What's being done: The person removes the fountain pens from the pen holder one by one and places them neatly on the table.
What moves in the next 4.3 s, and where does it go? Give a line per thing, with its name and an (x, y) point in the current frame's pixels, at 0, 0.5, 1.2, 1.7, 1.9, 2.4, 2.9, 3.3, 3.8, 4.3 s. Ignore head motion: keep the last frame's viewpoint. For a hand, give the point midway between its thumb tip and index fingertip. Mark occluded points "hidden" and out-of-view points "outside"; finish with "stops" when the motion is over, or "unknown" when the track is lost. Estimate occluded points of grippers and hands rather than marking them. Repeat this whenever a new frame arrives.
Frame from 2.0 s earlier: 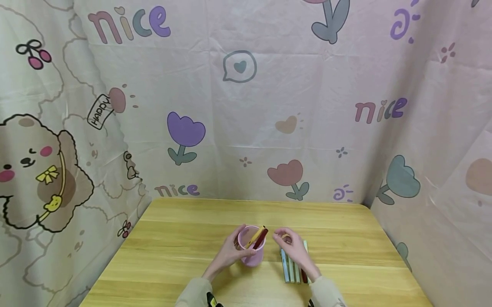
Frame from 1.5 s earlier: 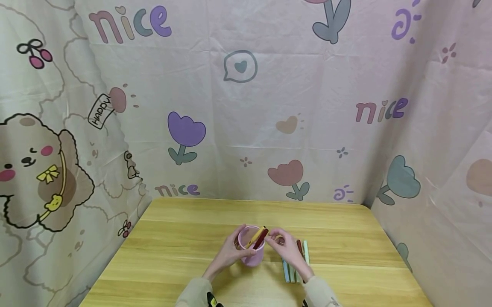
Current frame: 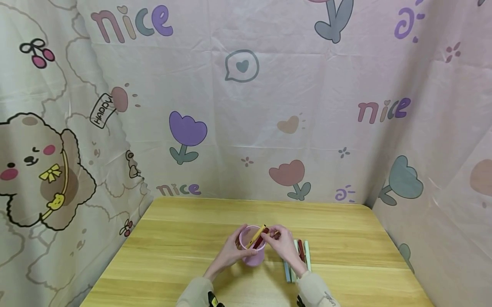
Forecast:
dark red fountain pen: (261, 239) (263, 237) (270, 232) (288, 227) (295, 228) (310, 235) (316, 241) (317, 248) (318, 255) (317, 258)
right hand: (259, 237) (262, 235) (278, 224) (293, 215) (298, 212) (300, 217) (306, 224) (310, 232) (313, 242) (310, 247)

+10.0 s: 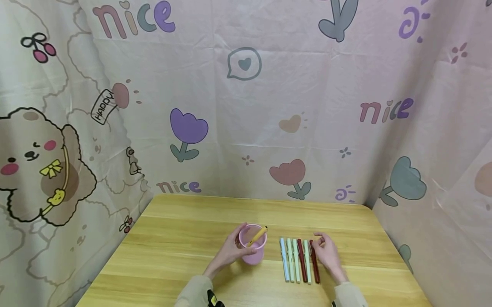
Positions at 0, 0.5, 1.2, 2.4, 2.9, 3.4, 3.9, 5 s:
yellow fountain pen: (258, 236) (258, 236) (258, 236) (260, 237) (261, 234) (263, 232) (274, 228) (294, 224)
right hand: (310, 241) (304, 235) (276, 234) (259, 236) (264, 233) (269, 229) (280, 225) (295, 221)

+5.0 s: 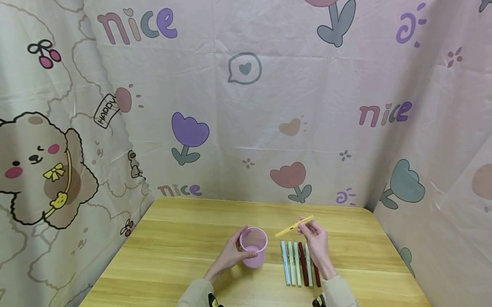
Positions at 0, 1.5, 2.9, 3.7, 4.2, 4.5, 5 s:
yellow fountain pen: (294, 226) (325, 248) (324, 263) stops
right hand: (296, 223) (321, 237) (318, 257) stops

